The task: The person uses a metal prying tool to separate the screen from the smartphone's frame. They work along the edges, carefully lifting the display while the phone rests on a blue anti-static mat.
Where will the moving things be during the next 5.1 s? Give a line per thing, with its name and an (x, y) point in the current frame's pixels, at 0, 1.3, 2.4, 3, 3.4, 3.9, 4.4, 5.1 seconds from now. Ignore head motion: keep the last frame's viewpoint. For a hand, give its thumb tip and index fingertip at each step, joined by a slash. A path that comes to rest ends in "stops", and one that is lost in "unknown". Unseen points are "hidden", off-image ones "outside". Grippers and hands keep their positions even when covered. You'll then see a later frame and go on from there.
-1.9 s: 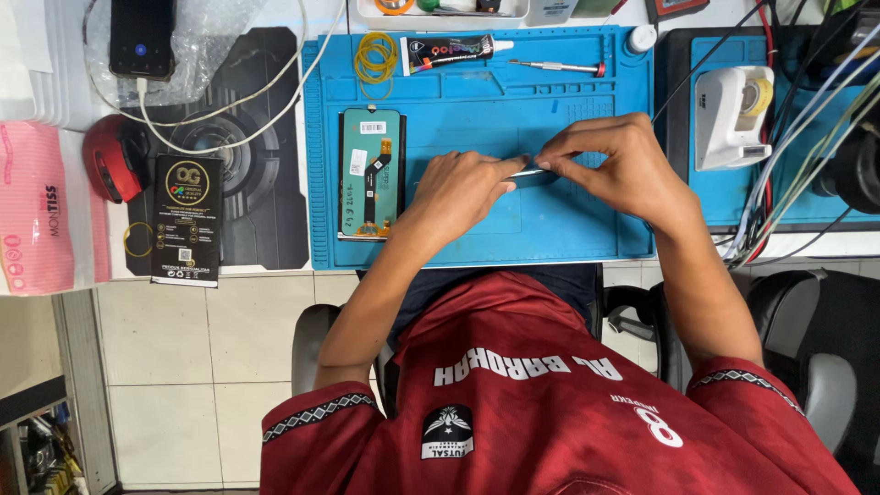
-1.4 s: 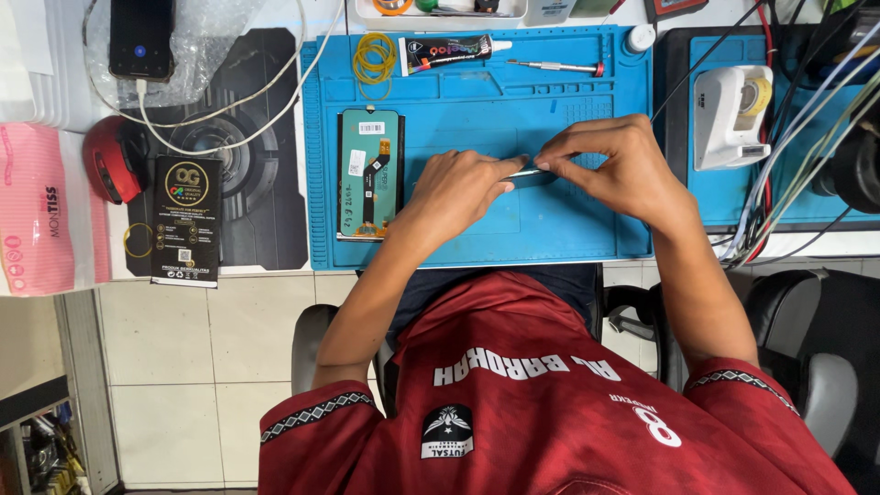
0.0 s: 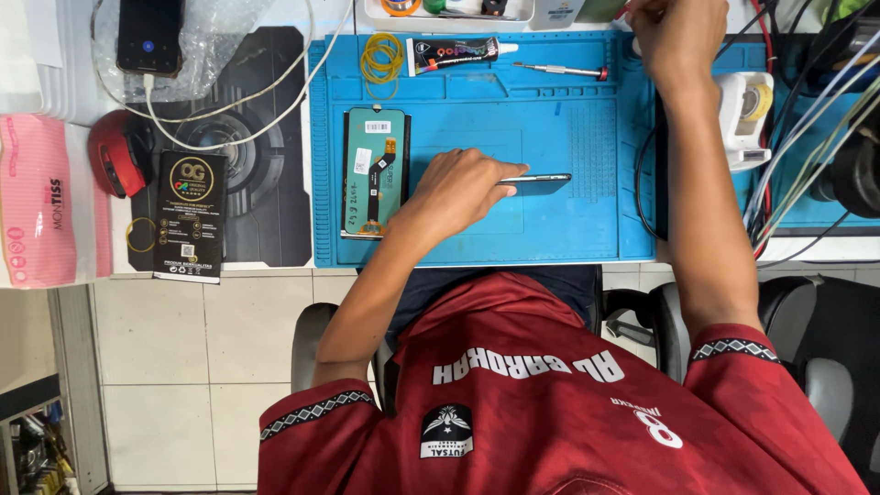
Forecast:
black smartphone with cracked screen: (517, 183) (515, 182) (495, 188) (499, 183) (492, 179) (492, 160) (479, 140) (484, 152)
left hand: (512, 193)/(527, 170) (510, 193)/(524, 171) (553, 206)/(559, 170) outside (663, 458)/(674, 429) (479, 157)/(403, 115) (490, 154)/(444, 101) (492, 163)/(443, 103)
right hand: (645, 21)/(637, 11) (623, 46)/(631, 13) (549, 177)/(549, 160) (552, 177)/(547, 158) (550, 170)/(545, 152) (551, 160)/(551, 141) (530, 179)/(524, 178) (526, 185)/(524, 191)

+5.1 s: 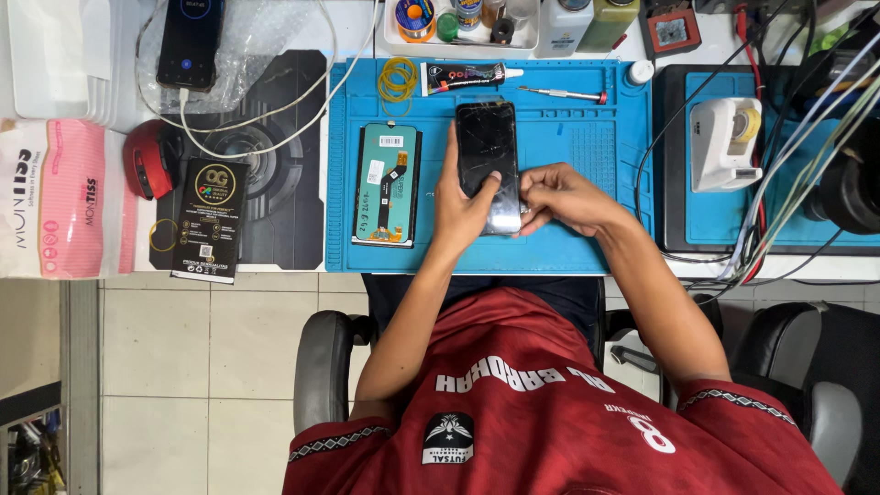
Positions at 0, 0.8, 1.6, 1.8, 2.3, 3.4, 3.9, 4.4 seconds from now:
black smartphone with cracked screen: (488, 166) (479, 163) (457, 176) (453, 175) (467, 155) (480, 188) (482, 190) (484, 181)
SIM card tray: (524, 208) (529, 197) (497, 132) (494, 131) (504, 134) stops
left hand: (495, 177)/(450, 119) (488, 168)/(443, 118) (457, 167)/(453, 161) (456, 169)/(449, 163) (481, 156)/(446, 127) (491, 183)/(455, 166) (496, 187)/(457, 169) (493, 173)/(460, 157)
right hand: (527, 199)/(526, 205) (543, 190)/(541, 192) (519, 131)/(518, 128) (512, 130)/(509, 123) (517, 147)/(521, 149) (703, 27)/(704, 30) unknown

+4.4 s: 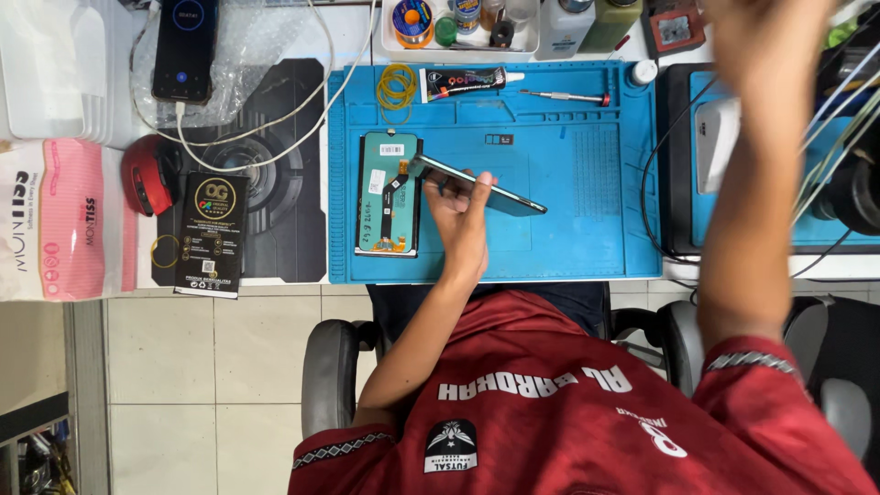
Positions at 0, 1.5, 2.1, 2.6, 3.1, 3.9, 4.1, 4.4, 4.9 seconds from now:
black smartphone with cracked screen: (478, 186) (469, 170) stops
thin metal prying tool: hidden (541, 182) (532, 179) (524, 178) stops
left hand: (487, 178)/(454, 162) (485, 162)/(447, 152) (485, 162)/(446, 152) (487, 162)/(447, 152) (494, 166)/(454, 159) (488, 165)/(449, 156) (487, 164)/(450, 154) stops
right hand: (652, 27)/(647, 32) (543, 187)/(548, 179) (533, 184)/(541, 179) (528, 183)/(535, 177) stops

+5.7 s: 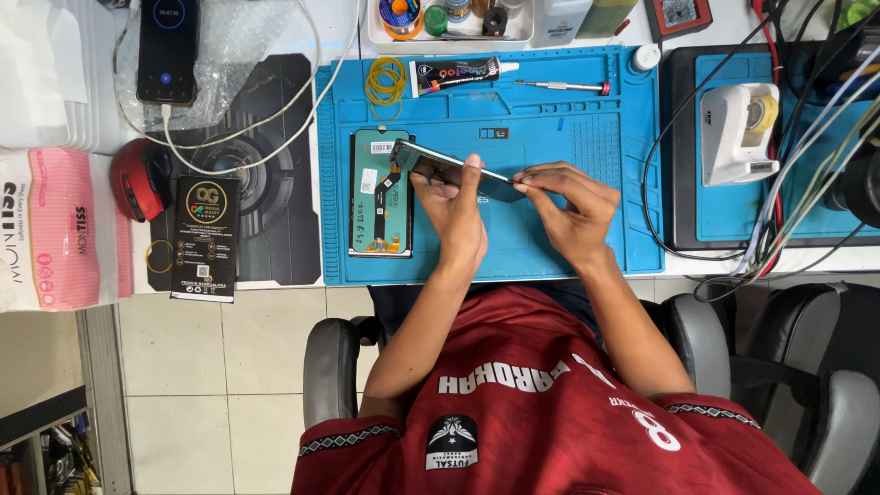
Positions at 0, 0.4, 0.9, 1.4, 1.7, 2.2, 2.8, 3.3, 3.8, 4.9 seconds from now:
thin metal prying tool: (514, 182) (514, 182) (520, 182) (532, 184) (532, 185) (539, 185) (549, 191) (543, 184) (533, 176) (529, 184)
left hand: (477, 161)/(440, 148) (477, 162)/(441, 150) (480, 162)/(440, 152) (479, 163)/(436, 151) (479, 163)/(438, 153) (479, 164)/(438, 153) (482, 164)/(441, 155) (500, 163)/(418, 159) (498, 158)/(421, 157) (489, 165)/(434, 160)
right hand: (519, 185)/(524, 178) (518, 190)/(523, 184) (526, 186)/(532, 184) (537, 190)/(539, 182) (534, 191)/(537, 183) (539, 198)/(540, 190) (542, 202)/(546, 197) (535, 184)/(536, 185) (542, 184)/(537, 181) (531, 191)/(535, 179)

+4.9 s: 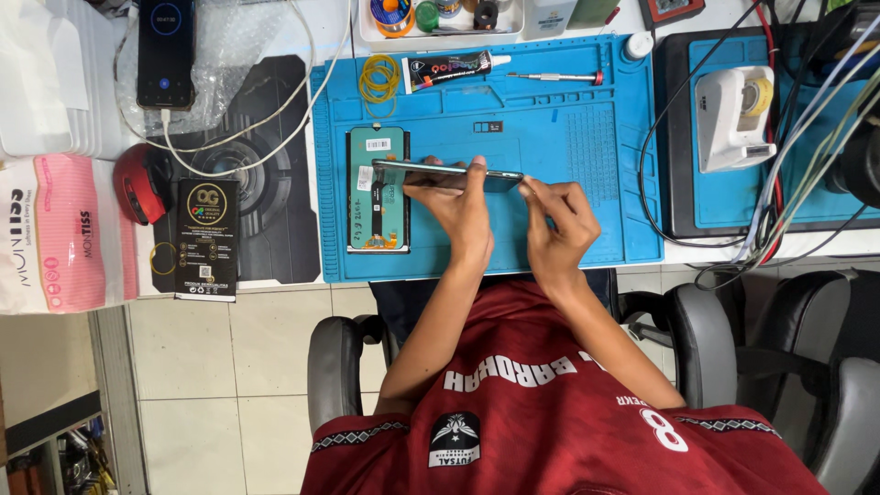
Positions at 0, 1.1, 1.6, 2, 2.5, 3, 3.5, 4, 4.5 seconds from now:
black smartphone with cracked screen: (448, 175) (464, 185) (466, 183) (491, 186) (521, 196) (523, 191) stops
thin metal prying tool: (524, 182) (544, 187) (544, 193) (573, 194) (560, 210) (573, 187) (530, 168) (528, 174) hidden
left hand: (483, 163)/(429, 160) (495, 175)/(436, 159) (487, 173)/(454, 154) (473, 176)/(485, 158) (468, 181)/(532, 182) (530, 211)/(502, 169) (567, 191)/(495, 166) (567, 194)/(504, 176) (563, 184)/(509, 158)
right hand: (526, 188)/(529, 176) (543, 191)/(549, 200) (541, 198)/(545, 202) (562, 189)/(567, 184) (560, 192)/(574, 199) (562, 168)/(568, 170) (541, 168)/(542, 153) (542, 178)/(537, 167) (540, 194)/(523, 172)

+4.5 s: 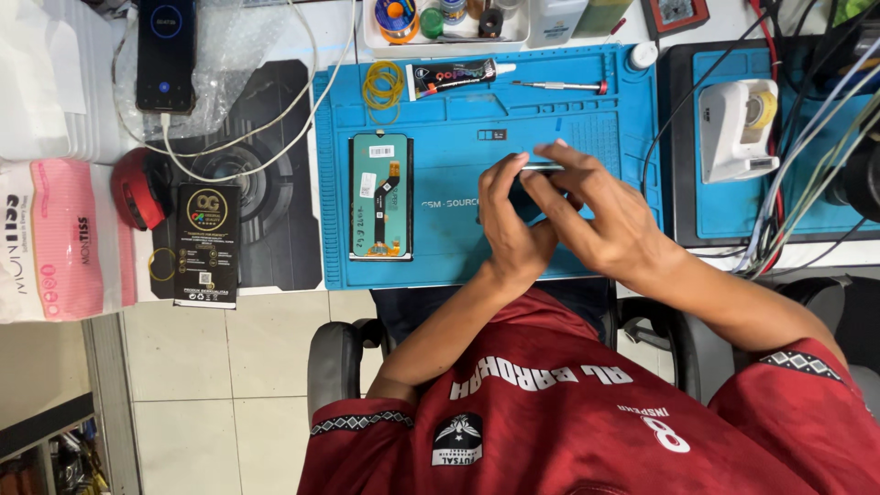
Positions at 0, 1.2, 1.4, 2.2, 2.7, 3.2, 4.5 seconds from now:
left hand: (571, 185)/(518, 158) (565, 185)/(516, 155) (571, 187)/(512, 159) (570, 192)/(541, 167) (579, 184)/(546, 165) (571, 185)/(533, 165) (564, 193)/(520, 173)
right hand: (549, 195)/(533, 172) (563, 176)/(545, 169) (571, 174)/(556, 171) (593, 179)/(576, 174) (599, 176)/(586, 167) (591, 171)/(580, 169) (575, 180)/(580, 172)

